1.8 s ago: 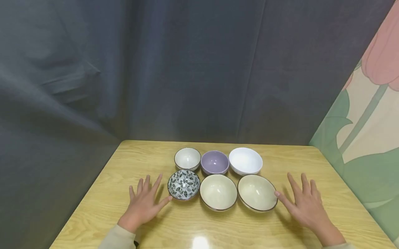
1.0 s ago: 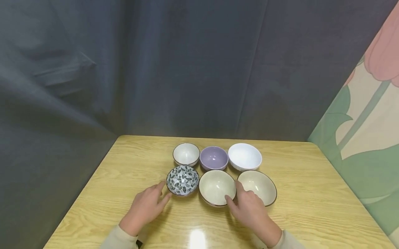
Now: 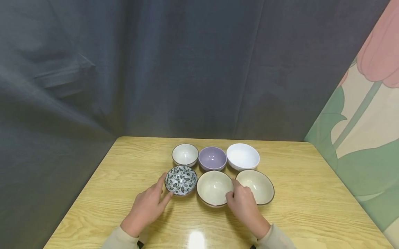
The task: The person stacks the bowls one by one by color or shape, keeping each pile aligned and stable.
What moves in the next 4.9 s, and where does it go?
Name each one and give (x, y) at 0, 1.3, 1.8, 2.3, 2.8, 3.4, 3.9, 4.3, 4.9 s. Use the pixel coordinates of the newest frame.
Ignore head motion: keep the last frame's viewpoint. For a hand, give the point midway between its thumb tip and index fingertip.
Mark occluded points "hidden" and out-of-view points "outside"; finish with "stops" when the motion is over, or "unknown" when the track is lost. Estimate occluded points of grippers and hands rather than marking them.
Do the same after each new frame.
cream bowl with brown rim: (215, 189) (224, 184) (239, 178) (246, 177) (251, 176) (252, 177) (253, 180) (251, 182) (250, 183)
left hand: (174, 182) (205, 179) (218, 175) (227, 176) (236, 171) (240, 172) (242, 180) (240, 178) (237, 178)
right hand: (237, 186) (246, 179) (262, 175) (269, 173) (273, 174) (273, 175) (275, 178) (273, 181) (271, 181)

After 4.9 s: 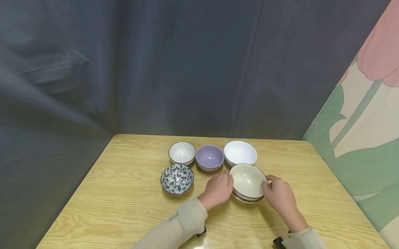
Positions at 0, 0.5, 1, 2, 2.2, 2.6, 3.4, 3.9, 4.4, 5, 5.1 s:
right hand: (269, 180) (270, 186) (270, 185) (269, 184) (269, 185) (269, 184) (268, 183) (268, 171) (264, 154) (258, 157) (258, 157)

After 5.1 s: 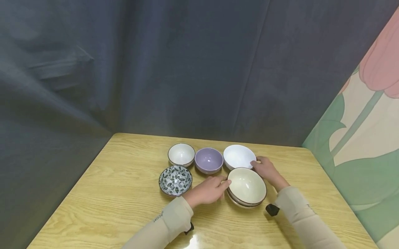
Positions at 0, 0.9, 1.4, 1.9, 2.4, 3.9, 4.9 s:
large plain white bowl: (239, 158) (253, 154) (258, 153) (261, 154) (263, 157) (255, 175) (254, 176)
right hand: (257, 162) (272, 161) (277, 159) (281, 160) (284, 159) (276, 174) (275, 176)

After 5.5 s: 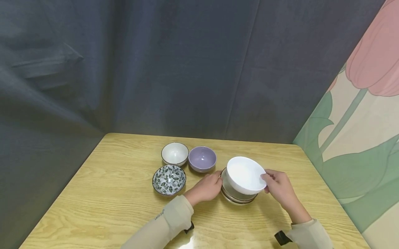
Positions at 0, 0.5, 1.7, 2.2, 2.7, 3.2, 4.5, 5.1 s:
large plain white bowl: (246, 175) (243, 177) (241, 179) stops

